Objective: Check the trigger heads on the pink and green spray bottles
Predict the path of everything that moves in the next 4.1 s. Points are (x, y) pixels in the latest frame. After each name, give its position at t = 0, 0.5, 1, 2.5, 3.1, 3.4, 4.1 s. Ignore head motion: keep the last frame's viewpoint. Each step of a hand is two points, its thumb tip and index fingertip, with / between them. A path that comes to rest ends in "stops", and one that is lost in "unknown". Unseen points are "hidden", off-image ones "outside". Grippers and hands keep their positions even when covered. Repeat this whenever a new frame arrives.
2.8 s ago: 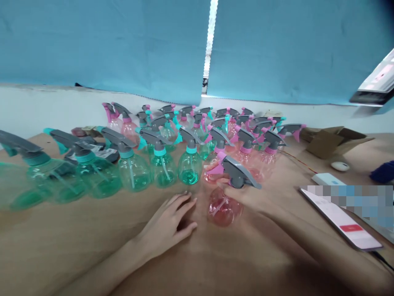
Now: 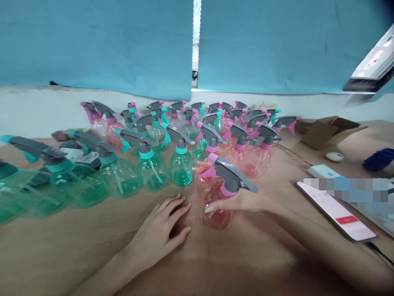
left hand: (187, 227)/(191, 206) (187, 227)/(191, 206) (187, 227)/(191, 206) (186, 224)/(191, 205) (188, 223)/(191, 204) (188, 224)/(191, 205) (202, 217)/(205, 204)
right hand: (206, 209)/(199, 190) (203, 197)/(208, 190) (206, 193)/(209, 187) (210, 189)/(208, 184) (210, 188)/(205, 183) (210, 189)/(206, 179) (212, 190)/(212, 185)

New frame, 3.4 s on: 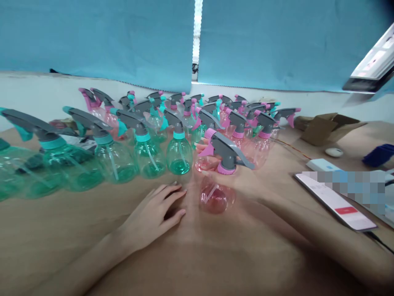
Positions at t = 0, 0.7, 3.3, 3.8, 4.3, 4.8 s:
left hand: (183, 210)/(187, 193) (197, 204)/(200, 192) (197, 204)/(201, 188) stops
right hand: (205, 171)/(201, 162) (207, 172)/(207, 169) (216, 170)/(211, 163) (215, 169)/(213, 166) (215, 170)/(213, 167) (215, 170)/(213, 169)

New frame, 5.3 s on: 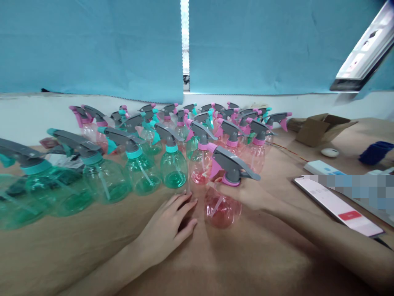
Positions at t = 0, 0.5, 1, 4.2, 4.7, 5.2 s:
pink spray bottle with grey trigger head: (225, 196) (224, 195) (224, 195) (221, 192) (224, 192) (286, 185)
left hand: (195, 221)/(198, 202) (195, 220)/(197, 201) (195, 221)/(197, 201) (193, 219)/(197, 202) (193, 218)/(198, 201) (234, 224)/(240, 208)
right hand: (216, 182)/(216, 181) (212, 182)/(216, 184) (211, 182)/(207, 176) (213, 199)/(209, 166) (212, 212)/(214, 185) (280, 195)/(286, 179)

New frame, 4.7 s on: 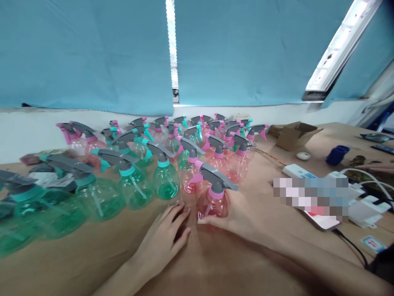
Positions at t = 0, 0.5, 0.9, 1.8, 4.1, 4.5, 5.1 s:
pink spray bottle with grey trigger head: (213, 202) (263, 193) (267, 169) (257, 159) hidden hidden (259, 162)
green spray bottle with grey trigger head: hidden hidden hidden hidden hidden outside (172, 249)
left hand: (187, 228)/(190, 211) (224, 231)/(229, 215) (244, 219)/(248, 206) (248, 205)/(251, 194) unknown
right hand: (203, 222)/(205, 196) (261, 201)/(265, 186) (267, 175)/(270, 164) (257, 163)/(262, 147) outside outside (143, 238)/(151, 205)

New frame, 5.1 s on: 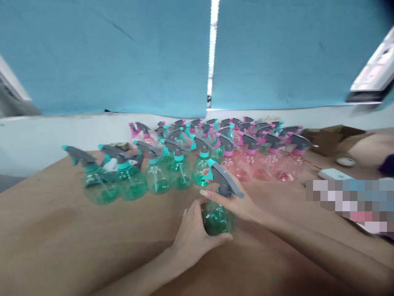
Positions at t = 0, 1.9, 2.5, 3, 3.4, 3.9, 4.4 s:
green spray bottle with grey trigger head: (219, 209) (254, 183) (254, 183) stops
left hand: (230, 237)/(210, 200) (234, 219)/(230, 197) stops
right hand: (204, 193)/(205, 175) (246, 174)/(241, 175) (247, 176)/(240, 171) (247, 176)/(243, 179) (246, 177)/(238, 167) (247, 176)/(245, 179) (249, 177)/(246, 176)

